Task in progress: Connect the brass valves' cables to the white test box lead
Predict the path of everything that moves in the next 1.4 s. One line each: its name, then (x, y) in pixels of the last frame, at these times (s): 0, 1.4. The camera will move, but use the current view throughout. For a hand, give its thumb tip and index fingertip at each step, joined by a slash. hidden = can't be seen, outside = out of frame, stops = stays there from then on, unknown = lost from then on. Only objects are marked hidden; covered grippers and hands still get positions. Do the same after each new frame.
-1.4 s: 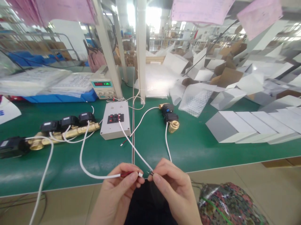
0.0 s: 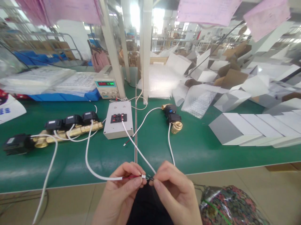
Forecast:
white test box lead: (136, 148) (142, 144)
left hand: (144, 177)/(137, 178) (140, 171)/(139, 177)
right hand: (155, 179)/(152, 192) (153, 176)/(145, 190)

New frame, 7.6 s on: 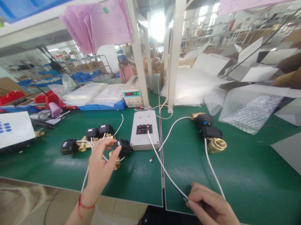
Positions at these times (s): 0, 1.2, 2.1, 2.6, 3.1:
brass valve with black actuator: (120, 152) (157, 168) (187, 148) (196, 142) (196, 144)
white test box lead: (162, 166) (171, 177) (167, 166) (165, 167) (164, 166)
white valve cable: (104, 159) (127, 212) (148, 177) (166, 179) (169, 182)
left hand: (120, 148)/(118, 145) (165, 151)/(156, 146) (196, 137)/(184, 137) (197, 127)/(194, 125) (170, 189)/(165, 196)
right hand: (188, 195)/(193, 214) (188, 199)/(195, 217) (192, 203)/(196, 217) (190, 200)/(195, 215) (187, 200)/(196, 220)

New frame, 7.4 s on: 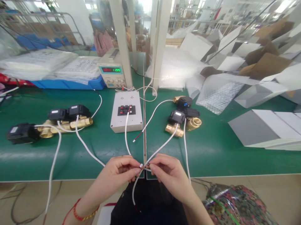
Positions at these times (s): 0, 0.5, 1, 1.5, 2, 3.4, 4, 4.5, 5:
left hand: (141, 171)/(143, 173) (142, 170)/(144, 176) (141, 169)/(148, 172) (140, 169)/(147, 171) (143, 168)/(148, 169) (141, 172)/(147, 172) stops
right hand: (148, 164)/(146, 173) (149, 166)/(148, 175) (151, 169)/(151, 179) (152, 169)/(153, 181) (151, 169)/(153, 181) (150, 171)/(155, 182) stops

